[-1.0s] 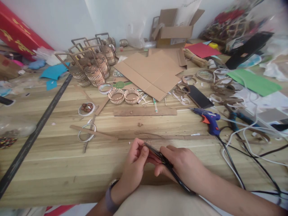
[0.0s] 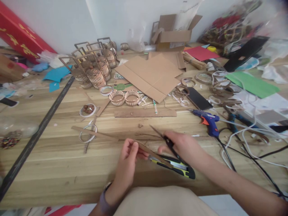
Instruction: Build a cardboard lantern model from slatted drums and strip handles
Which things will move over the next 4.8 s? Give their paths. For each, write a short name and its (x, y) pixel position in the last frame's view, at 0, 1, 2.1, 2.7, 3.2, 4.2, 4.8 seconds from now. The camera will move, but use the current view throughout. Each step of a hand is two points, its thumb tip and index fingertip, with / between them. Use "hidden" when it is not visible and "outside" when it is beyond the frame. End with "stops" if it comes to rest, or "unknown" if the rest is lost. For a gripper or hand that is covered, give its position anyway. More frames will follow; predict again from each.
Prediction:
black-handled scissors: (169, 143) (169, 118) stops
trimmed cardboard strip: (152, 154) (147, 142) (112, 102) (128, 97) (144, 106) (149, 130) (152, 117)
yellow and black utility knife: (173, 166) (173, 166) (153, 166) (163, 159) stops
slatted cardboard drum: (132, 98) (132, 98) (132, 98) (132, 98) (132, 98) (132, 98) (141, 102)
left hand: (139, 141)/(137, 147) (119, 140)/(127, 144) (103, 134)/(104, 135) (115, 134)/(113, 137) (126, 136)/(125, 139) (127, 105)/(128, 97) (134, 110)/(135, 110)
right hand: (156, 144)/(166, 142) (167, 135)/(165, 134) (153, 169)/(148, 161) (147, 141)/(144, 129) (188, 135)/(189, 122) (157, 127)/(151, 126) (195, 120)/(196, 121)

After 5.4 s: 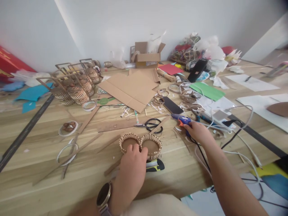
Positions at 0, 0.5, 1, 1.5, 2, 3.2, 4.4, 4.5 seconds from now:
blue hot glue gun: (183, 121) (191, 114) (180, 125) (175, 138) (162, 142) (175, 148) (175, 157) (176, 157)
slatted cardboard drum: (150, 146) (142, 135) (138, 140) (137, 135) (135, 138) (134, 140) (137, 142) (137, 142)
slatted cardboard drum: (130, 144) (122, 134) (115, 141) stops
left hand: (142, 155)/(143, 155) (134, 145)/(134, 145) (135, 150)/(137, 152) (139, 145)/(135, 145) (141, 145)/(137, 149) (138, 147)/(138, 146) (139, 153)/(138, 158) (139, 153)/(138, 158)
right hand: (184, 124)/(186, 129) (193, 121)/(192, 121) (175, 134)/(178, 134) (163, 146)/(163, 145) (148, 144)/(149, 143) (168, 153)/(165, 158) (172, 163)/(174, 171) (173, 163)/(174, 171)

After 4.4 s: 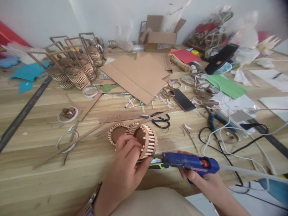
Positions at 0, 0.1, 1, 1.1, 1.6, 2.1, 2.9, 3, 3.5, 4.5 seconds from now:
blue hot glue gun: (189, 163) (190, 164) (194, 166) (195, 167) (199, 174) (200, 175) (201, 178) (202, 177) (202, 177) (204, 180)
slatted cardboard drum: (144, 141) (145, 141) (146, 143) (146, 143) (147, 145) (148, 146) (147, 146) stops
left hand: (147, 153)/(145, 159) (146, 153)/(145, 159) (148, 156)/(147, 162) (148, 156)/(147, 162) (148, 158)/(150, 163) (148, 160)/(148, 167) (148, 161)/(148, 168) (147, 161)/(148, 168) (148, 162)/(148, 171) (149, 164)/(148, 173)
right hand: (187, 172)/(184, 176) (189, 173)/(185, 176) (191, 178)/(186, 180) (191, 179)/(187, 180) (194, 189)/(186, 183) (198, 192)/(196, 183) (196, 196)/(187, 183) (199, 199)/(189, 185) (203, 206)/(199, 184) (202, 200)/(199, 187)

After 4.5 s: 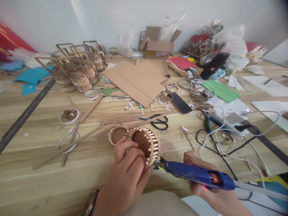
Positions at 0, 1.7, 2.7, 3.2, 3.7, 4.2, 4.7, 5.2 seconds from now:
blue hot glue gun: (198, 175) hidden (206, 158) (203, 149) (195, 149) (189, 145) (185, 146) (186, 146)
slatted cardboard drum: (146, 146) (152, 139) (156, 145) (160, 153) (159, 159) (147, 144) (149, 139) (157, 139)
left hand: (147, 161)/(147, 169) (158, 150)/(157, 152) (147, 147)/(147, 151) (150, 151)/(148, 154) (143, 154)/(141, 152) (149, 138)/(144, 139) (152, 132)/(153, 133) (123, 147)/(124, 142)

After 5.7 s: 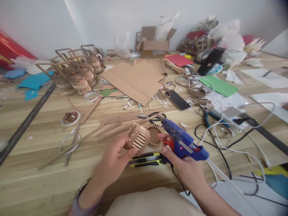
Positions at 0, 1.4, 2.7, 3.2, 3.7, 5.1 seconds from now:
blue hot glue gun: (184, 142) (188, 146) (191, 163) (193, 164) (195, 166) (198, 165)
slatted cardboard drum: (138, 138) (138, 138) (140, 144) (141, 147) (142, 148) (138, 148)
left hand: (137, 146)/(138, 143) (147, 147)/(147, 141) (149, 154)/(150, 152) (150, 157)/(151, 155) (150, 159)/(152, 157) (145, 155)/(146, 158)
right hand: (160, 146)/(162, 140) (168, 151)/(167, 152) (187, 177)/(178, 174) unknown

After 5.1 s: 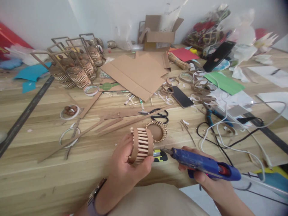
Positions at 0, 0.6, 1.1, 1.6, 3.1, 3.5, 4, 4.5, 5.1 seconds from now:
blue hot glue gun: (202, 165) (196, 163) (188, 160) (184, 159) (170, 147) (172, 151) (190, 157) (190, 162) (189, 162)
slatted cardboard drum: (141, 146) (138, 146) (144, 146) (144, 144) (139, 144) (141, 145) (146, 142) (149, 144) (149, 146)
left hand: (147, 153)/(148, 155) (144, 150)/(144, 154) (144, 154)/(155, 150) (145, 155)/(153, 158) (148, 154)/(151, 160) (148, 155)/(151, 160) (148, 154)/(148, 162) (148, 157)/(150, 162) (148, 158)/(151, 160)
right hand: (199, 178)/(182, 171) (192, 178)/(176, 171) (181, 173)/(172, 168) (177, 171)/(170, 170) (150, 151)/(154, 147) (151, 152)/(154, 151) (188, 169)/(175, 165) (190, 176)/(179, 175) (187, 177)/(180, 173)

